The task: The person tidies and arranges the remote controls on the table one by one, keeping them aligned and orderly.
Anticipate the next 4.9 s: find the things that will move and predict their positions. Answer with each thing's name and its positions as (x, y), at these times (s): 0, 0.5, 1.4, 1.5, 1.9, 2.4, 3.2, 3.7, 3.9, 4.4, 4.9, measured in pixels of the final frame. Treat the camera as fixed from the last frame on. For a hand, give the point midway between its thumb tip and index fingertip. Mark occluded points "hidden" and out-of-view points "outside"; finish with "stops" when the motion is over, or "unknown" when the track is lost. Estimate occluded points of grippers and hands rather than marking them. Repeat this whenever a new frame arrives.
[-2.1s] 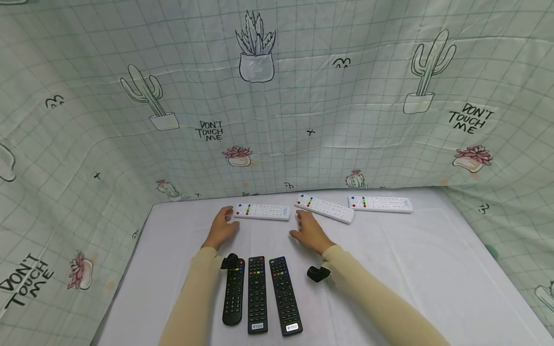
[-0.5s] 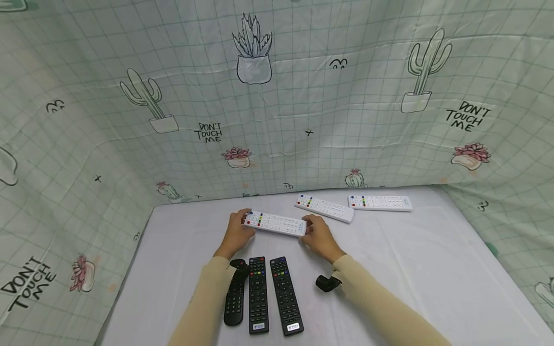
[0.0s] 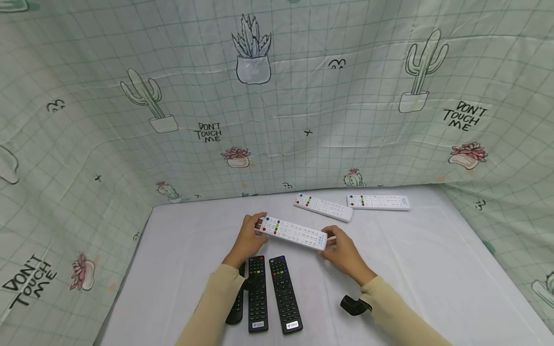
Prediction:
white remote control: (293, 233) (305, 247) (318, 258) (318, 260) (320, 269) (318, 279) (314, 284) (312, 286) stops
left hand: (268, 224) (279, 233) (292, 239) (293, 239) (296, 243) (299, 247) (301, 251) stops
right hand: (323, 242) (336, 260) (347, 276) (347, 278) (345, 289) (337, 302) (328, 306) (325, 309) (326, 310) (326, 311) (329, 302)

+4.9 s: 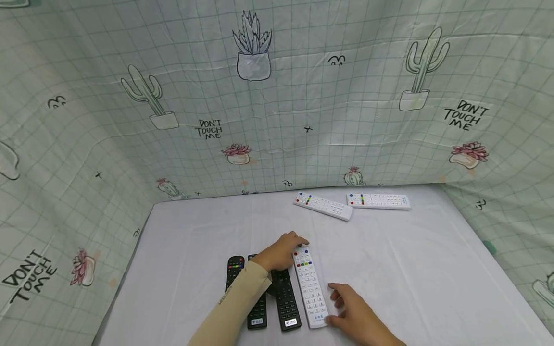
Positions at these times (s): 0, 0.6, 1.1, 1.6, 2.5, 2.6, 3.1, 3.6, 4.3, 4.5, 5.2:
white remote control: (323, 206) (323, 206) (323, 206) (323, 206) (323, 206) (323, 206) (322, 206) (321, 210) (323, 222) (326, 227) (335, 248)
left hand: (302, 250) (298, 226) (293, 217) (294, 212) (299, 203) (299, 203) (301, 202) (299, 204) (298, 213) (301, 217) (311, 226)
right hand: (328, 300) (347, 253) (354, 229) (356, 221) (354, 214) (353, 214) (349, 212) (348, 217) (351, 232) (354, 238) (362, 264)

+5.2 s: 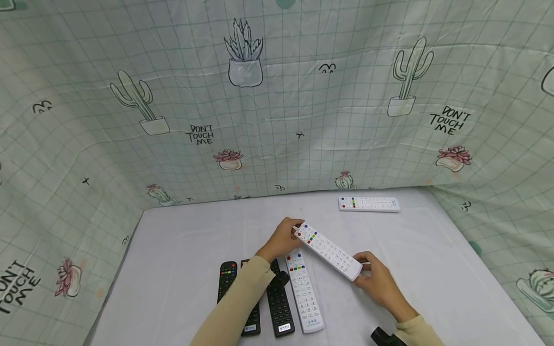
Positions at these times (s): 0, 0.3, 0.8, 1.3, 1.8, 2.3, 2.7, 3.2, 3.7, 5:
white remote control: (328, 251) (331, 260) (334, 275) (335, 283) (332, 286) stops
left hand: (303, 229) (309, 235) (317, 243) (319, 250) (321, 252) (322, 254) (322, 253) (328, 237) (330, 219) (335, 208)
right hand: (355, 267) (352, 279) (347, 296) (345, 303) (345, 307) (345, 307) (347, 306) (372, 256) (384, 227) (398, 204)

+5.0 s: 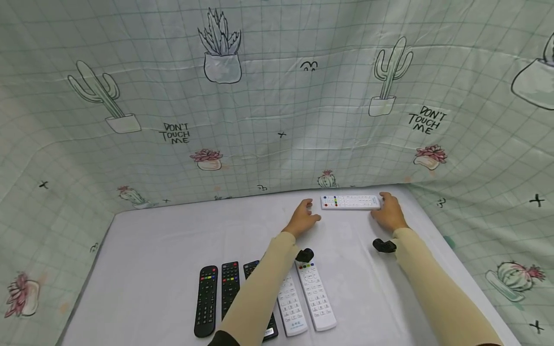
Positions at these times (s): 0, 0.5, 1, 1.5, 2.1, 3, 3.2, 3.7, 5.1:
white remote control: (351, 202) (349, 202) (348, 208) (343, 215) (340, 232) (345, 257) (346, 262) (348, 275) (345, 282)
left hand: (318, 207) (326, 207) (327, 208) (318, 212) (312, 221) (320, 231) (323, 234) (328, 243) (329, 249)
right hand: (379, 202) (374, 201) (373, 208) (369, 220) (367, 241) (368, 275) (367, 282) (361, 295) (356, 304)

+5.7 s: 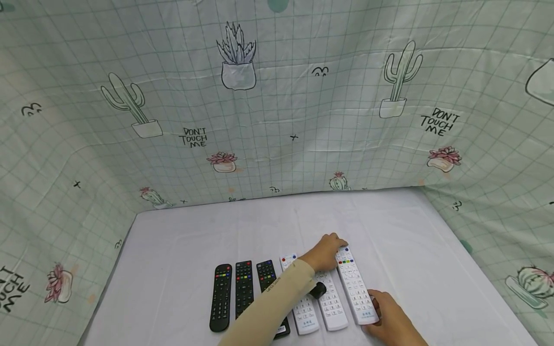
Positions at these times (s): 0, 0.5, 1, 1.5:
left hand: (341, 251) (342, 251) (333, 244) (304, 236)
right hand: (366, 308) (366, 307) (368, 289) (372, 267)

